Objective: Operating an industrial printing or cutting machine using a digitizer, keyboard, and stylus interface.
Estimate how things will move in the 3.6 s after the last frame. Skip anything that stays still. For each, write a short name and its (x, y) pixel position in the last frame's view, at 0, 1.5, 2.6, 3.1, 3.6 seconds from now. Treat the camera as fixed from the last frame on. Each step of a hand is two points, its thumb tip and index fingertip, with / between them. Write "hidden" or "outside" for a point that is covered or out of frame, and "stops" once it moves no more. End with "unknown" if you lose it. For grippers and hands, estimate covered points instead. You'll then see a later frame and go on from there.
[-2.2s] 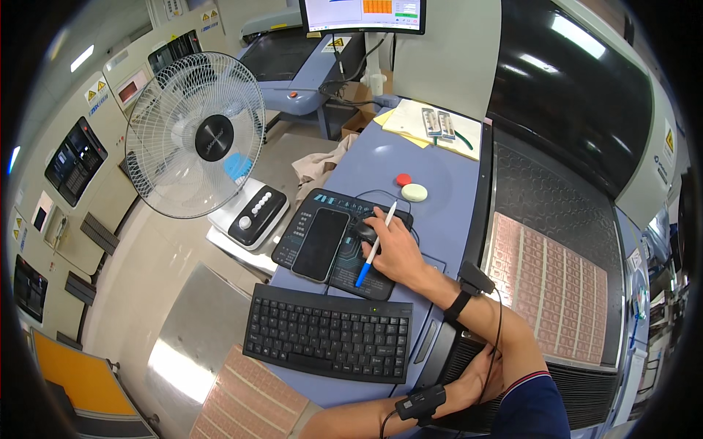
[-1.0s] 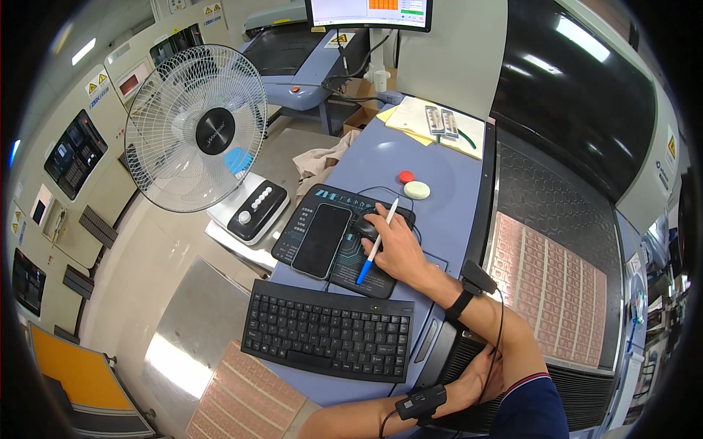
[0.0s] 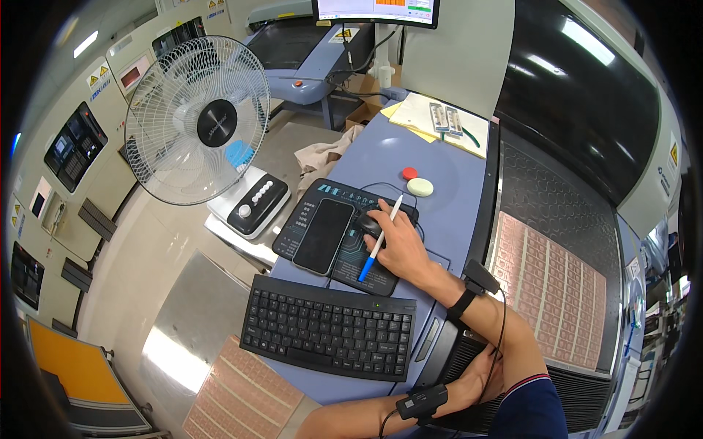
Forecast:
left hand: (501, 339)/(523, 346) (514, 365)/(521, 365) (496, 379)/(505, 363) (492, 350)/(507, 345) (499, 365)/(510, 353)

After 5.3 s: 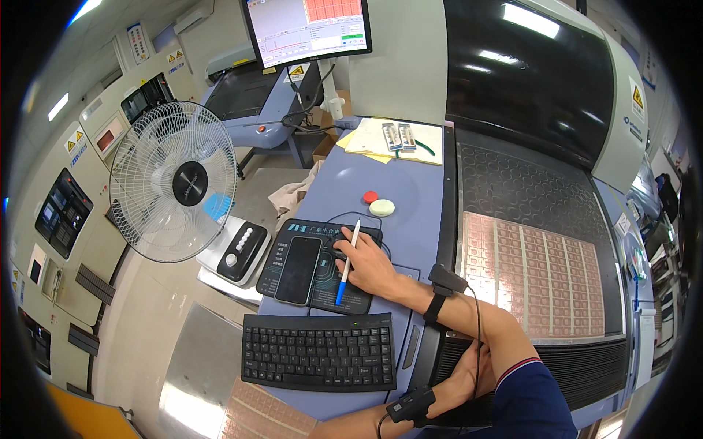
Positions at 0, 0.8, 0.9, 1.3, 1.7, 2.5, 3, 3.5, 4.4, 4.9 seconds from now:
white pen with blue cap: (348, 261) (351, 261) (342, 263) (344, 264) (342, 267) (339, 266) (333, 262) (327, 260) (331, 260) (336, 259)
left hand: (496, 373)/(498, 357) (496, 371)/(499, 355) (499, 373)/(508, 355) (488, 342)/(499, 339) (489, 349)/(508, 350) (496, 368)/(498, 358) (496, 370)/(504, 335) (495, 370)/(500, 333) (497, 370)/(502, 333) (511, 376)/(512, 361)
right hand: (339, 264)/(336, 246) (339, 262)/(339, 245) (335, 263)/(335, 246) (336, 266)/(334, 248) (335, 269)/(332, 253) (330, 269)/(331, 247) (327, 264)/(328, 244) (323, 262)/(326, 243) (327, 263)/(329, 245) (328, 260)/(333, 244)

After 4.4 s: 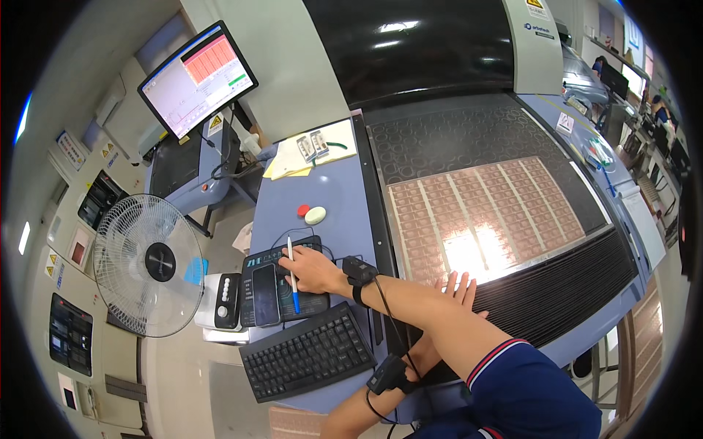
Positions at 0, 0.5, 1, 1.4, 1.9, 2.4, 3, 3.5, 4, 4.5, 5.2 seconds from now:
left hand: (484, 313)/(472, 278) (497, 314)/(492, 300) (488, 335)/(482, 338) (487, 336)/(481, 339) (483, 335)/(477, 339) (481, 336)/(475, 340) (478, 338)/(473, 343) (490, 327)/(483, 334) (470, 339)/(484, 319) (473, 337)/(484, 317) (466, 338)/(476, 319)

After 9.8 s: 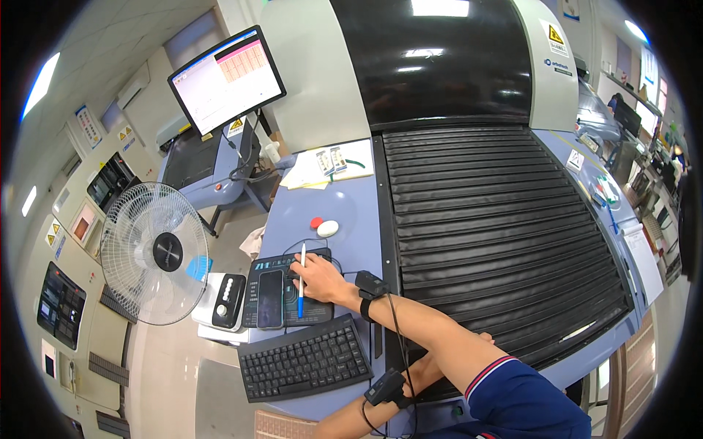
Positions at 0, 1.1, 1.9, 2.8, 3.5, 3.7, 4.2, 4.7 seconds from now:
left hand: (471, 359)/(475, 350) (475, 355)/(471, 356) (490, 345)/(480, 349) (465, 358)/(466, 353) (458, 361)/(467, 347) (454, 362)/(465, 346) unknown

